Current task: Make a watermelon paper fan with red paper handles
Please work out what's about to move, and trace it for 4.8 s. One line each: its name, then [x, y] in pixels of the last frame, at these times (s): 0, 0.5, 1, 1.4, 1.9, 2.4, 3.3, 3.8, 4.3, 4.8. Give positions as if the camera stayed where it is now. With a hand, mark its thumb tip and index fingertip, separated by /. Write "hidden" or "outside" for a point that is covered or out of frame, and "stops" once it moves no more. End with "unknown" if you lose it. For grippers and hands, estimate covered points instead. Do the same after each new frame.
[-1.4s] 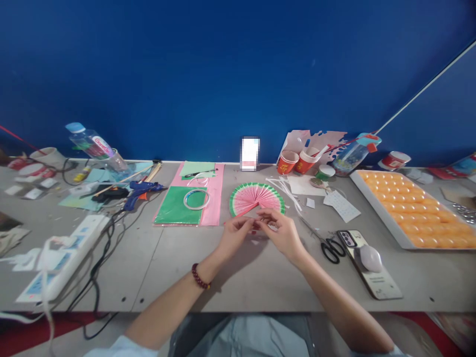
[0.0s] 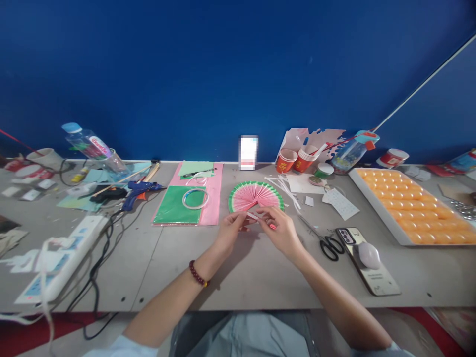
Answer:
red paper strip with white tape: [261, 221] [261, 221] [260, 221] [262, 225] [263, 226] [257, 223] [255, 223] [255, 225] [255, 229] [260, 243]
left hand: [248, 213]/[252, 216] [250, 213]/[254, 217] [249, 213]/[248, 214] [250, 213]/[249, 213] [249, 213]/[248, 211] [259, 221]/[257, 226] [257, 220]/[254, 228] [252, 215]/[250, 226] [246, 211]/[248, 218] [251, 217]/[255, 226]
right hand: [264, 221]/[256, 213] [262, 220]/[256, 214] [266, 213]/[260, 212] [258, 217]/[254, 225] [261, 226]/[253, 223] [263, 230]/[259, 217] [256, 224]/[253, 219] [255, 226]/[252, 220] [252, 226]/[252, 235] [254, 225]/[252, 237]

